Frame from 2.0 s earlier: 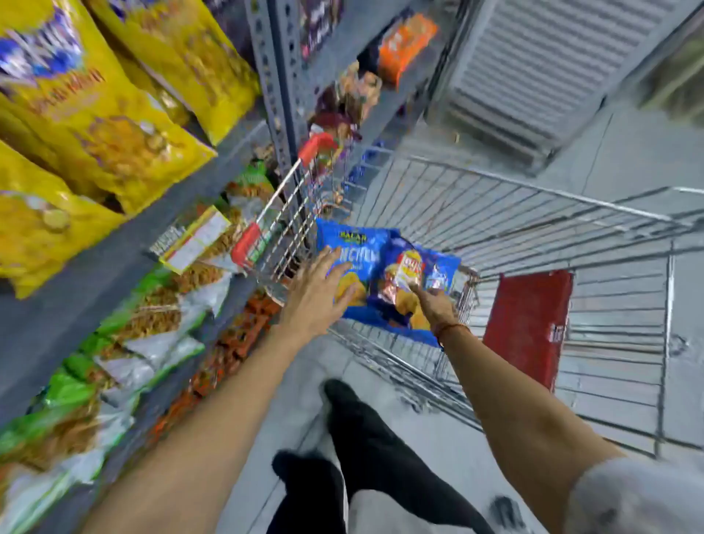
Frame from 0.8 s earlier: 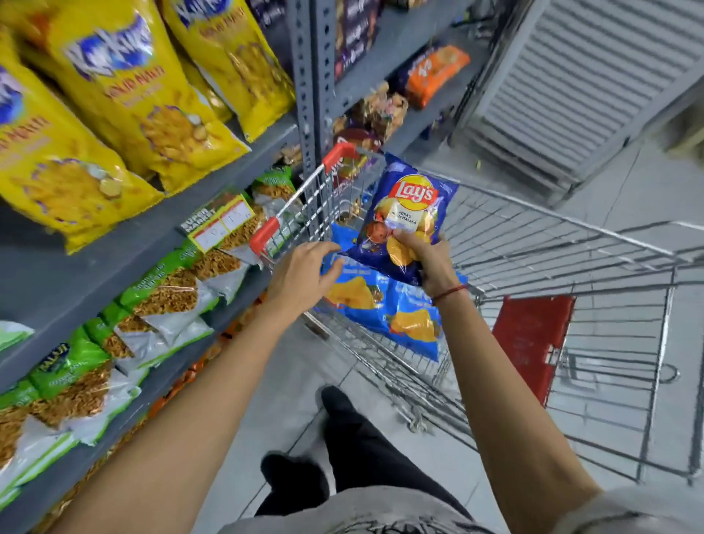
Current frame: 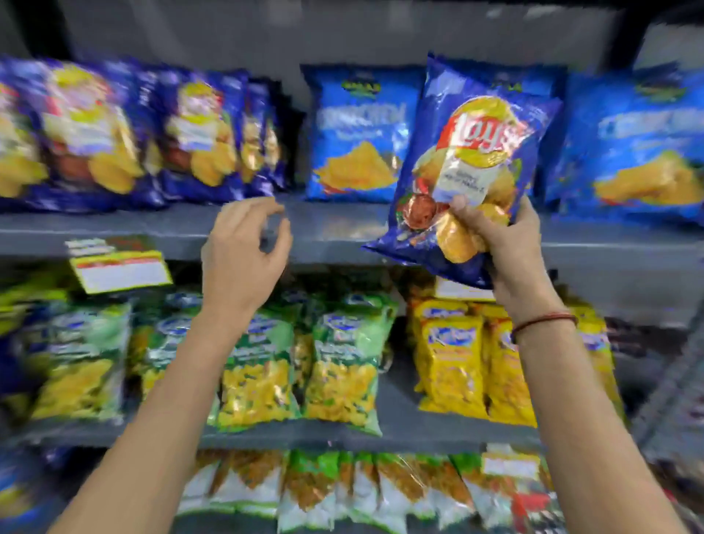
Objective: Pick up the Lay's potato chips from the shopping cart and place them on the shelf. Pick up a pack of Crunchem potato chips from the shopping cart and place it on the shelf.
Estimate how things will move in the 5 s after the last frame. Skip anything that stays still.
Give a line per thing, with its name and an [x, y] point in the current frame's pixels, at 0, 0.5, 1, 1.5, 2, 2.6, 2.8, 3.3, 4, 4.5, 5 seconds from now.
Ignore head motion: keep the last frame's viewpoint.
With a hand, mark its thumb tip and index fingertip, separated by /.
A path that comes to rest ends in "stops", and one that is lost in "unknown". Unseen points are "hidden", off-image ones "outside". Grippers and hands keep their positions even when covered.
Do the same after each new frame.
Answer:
dark blue Lay's chips bag: [468, 174] [239, 126] [215, 153] [224, 155] stops
blue Balaji Crunchem chips bag: outside outside outside outside outside outside outside outside outside outside [669, 150]
left hand: [280, 221]/[278, 213] [197, 233]/[192, 235] [197, 237]/[197, 235] [312, 240]/[307, 227] [587, 463]/[580, 450] outside outside outside outside outside [625, 196]/[586, 163]
right hand: [445, 203]/[472, 179] [230, 149]/[261, 127] [207, 164]/[265, 145] [379, 215]/[416, 184] [685, 520]/outside outside outside outside outside outside [682, 168]/outside

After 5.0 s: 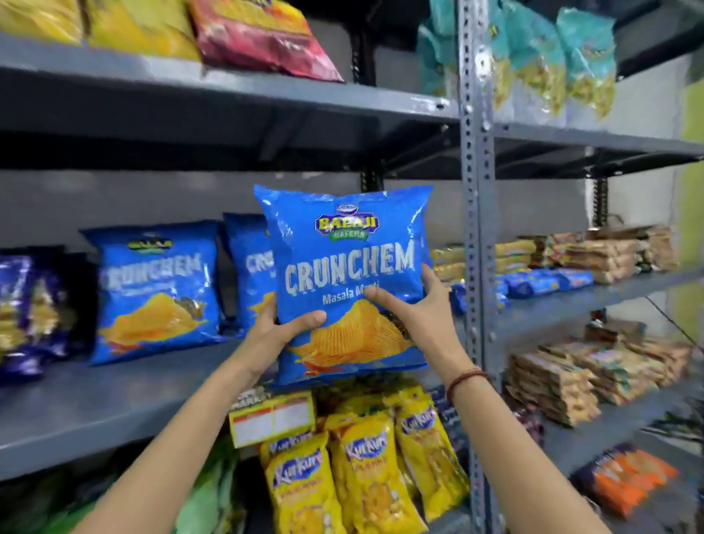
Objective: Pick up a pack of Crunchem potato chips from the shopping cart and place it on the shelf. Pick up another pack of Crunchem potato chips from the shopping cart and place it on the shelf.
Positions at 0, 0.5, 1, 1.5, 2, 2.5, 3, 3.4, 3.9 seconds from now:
blue Balaji Crunchem chips bag: [350, 286] [290, 276] [290, 283] [280, 282] stops
left hand: [333, 325]/[320, 295] [274, 298]/[262, 279] [271, 300]/[228, 276] [420, 381]/[416, 355] outside outside outside outside outside
right hand: [366, 295]/[385, 270] [304, 275]/[321, 259] [315, 285]/[339, 266] [437, 368]/[449, 358] outside outside outside outside outside

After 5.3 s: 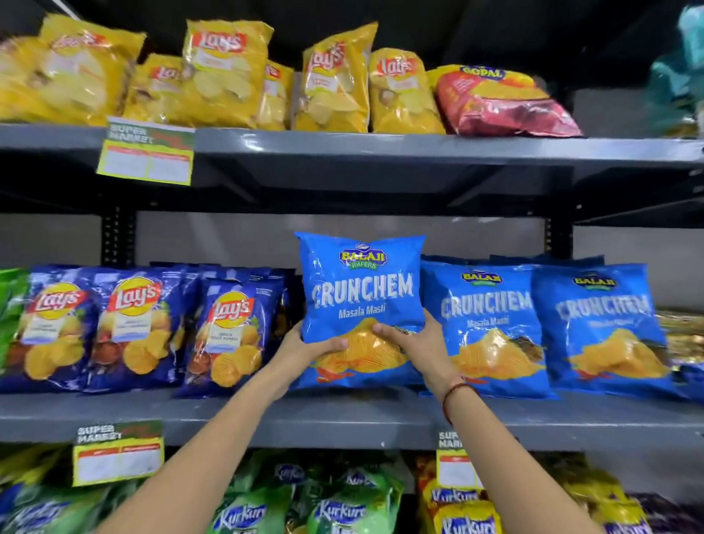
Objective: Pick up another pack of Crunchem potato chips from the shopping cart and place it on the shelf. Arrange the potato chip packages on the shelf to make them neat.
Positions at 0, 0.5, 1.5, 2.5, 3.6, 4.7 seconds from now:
dark blue Lay's chips bag: [231, 336] [231, 336] [230, 335] [214, 331] stops
blue Balaji Crunchem chips bag: [361, 310] [355, 327] [358, 329] [358, 329] [359, 316] [369, 321]
left hand: [350, 345]/[335, 321] [346, 353]/[326, 340] [165, 394]/[162, 416] [166, 392]/[168, 409] [325, 291]/[325, 304] [464, 318]/[436, 291]
right hand: [370, 326]/[389, 307] [364, 336]/[387, 325] [214, 368]/[250, 348] [219, 349]/[257, 323] [365, 323]/[392, 301] [506, 305]/[541, 290]

